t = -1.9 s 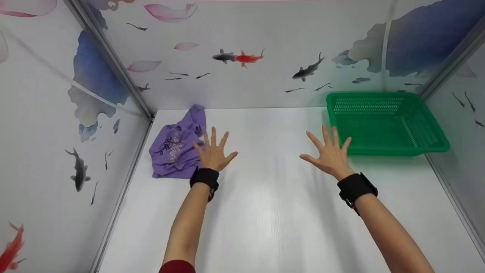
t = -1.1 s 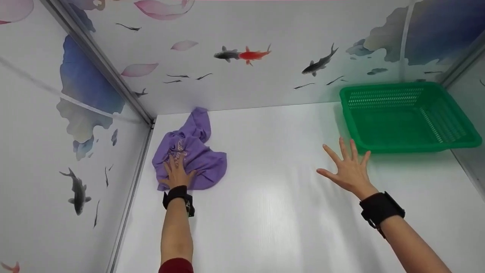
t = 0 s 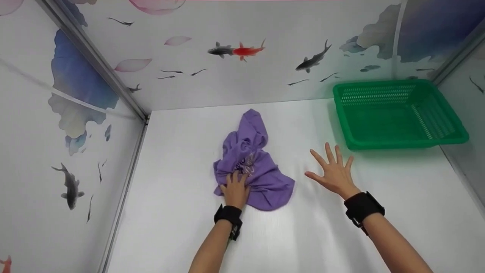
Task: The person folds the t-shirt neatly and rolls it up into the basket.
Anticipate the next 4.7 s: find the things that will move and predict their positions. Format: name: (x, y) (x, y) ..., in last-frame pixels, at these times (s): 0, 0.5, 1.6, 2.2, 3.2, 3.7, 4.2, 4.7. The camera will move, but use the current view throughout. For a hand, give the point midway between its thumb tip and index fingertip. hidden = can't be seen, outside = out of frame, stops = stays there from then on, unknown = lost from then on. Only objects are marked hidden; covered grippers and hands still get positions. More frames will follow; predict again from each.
purple t-shirt: (251, 165) (298, 179) (301, 180) (288, 179) (285, 180) stops
left hand: (252, 180) (295, 195) unknown
right hand: (312, 163) (320, 163) (323, 166) (347, 182) unknown

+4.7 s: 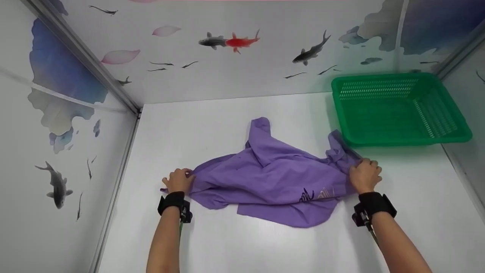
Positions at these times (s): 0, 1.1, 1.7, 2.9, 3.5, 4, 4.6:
purple t-shirt: (277, 177) (276, 182) (273, 181) (270, 183) (257, 176) (248, 166) (247, 166)
left hand: (199, 173) (250, 144) (197, 158) (207, 147) (179, 140) (179, 126) (176, 148)
right hand: (360, 165) (370, 170) (379, 166) (362, 158) (346, 114) (325, 117) (325, 151)

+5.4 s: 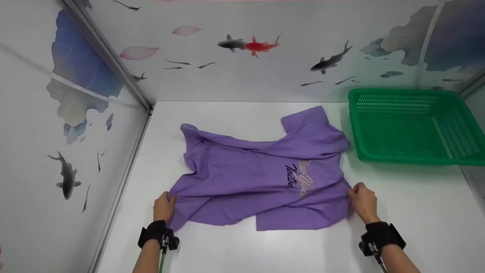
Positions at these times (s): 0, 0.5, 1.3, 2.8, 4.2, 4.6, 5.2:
purple t-shirt: (261, 175) (269, 183) (272, 187) (272, 189) (273, 179) (271, 179) (274, 173)
left hand: (179, 196) (182, 203) (179, 226) (209, 141) (229, 147) (232, 165) (201, 193)
right hand: (354, 193) (384, 210) (387, 212) (302, 143) (317, 139) unknown

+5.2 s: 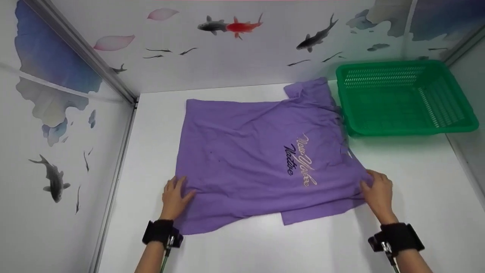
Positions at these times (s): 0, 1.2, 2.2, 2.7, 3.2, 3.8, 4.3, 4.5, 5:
purple t-shirt: (267, 157) (273, 164) (275, 167) (278, 168) (272, 154) stops
left hand: (195, 183) (182, 225) (172, 228) (170, 210) (180, 175) (188, 170) (254, 180) (296, 192) (320, 202)
right hand: (363, 176) (377, 209) unknown

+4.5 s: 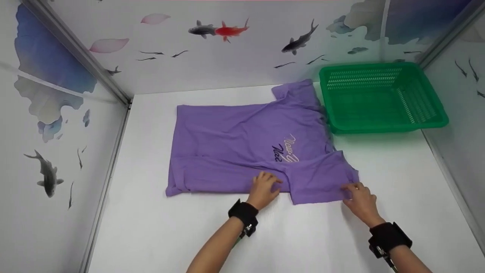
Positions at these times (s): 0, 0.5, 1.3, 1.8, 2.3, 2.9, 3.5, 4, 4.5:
purple t-shirt: (259, 149) (260, 149) (258, 147) (260, 147) (261, 147) (261, 150) (261, 162) (260, 169) (258, 172)
left hand: (282, 186) (305, 196) (291, 140) (209, 171) (186, 190) (174, 183) (176, 203) (173, 216) unknown
right hand: (345, 195) (347, 193) (334, 134) (357, 169) unknown

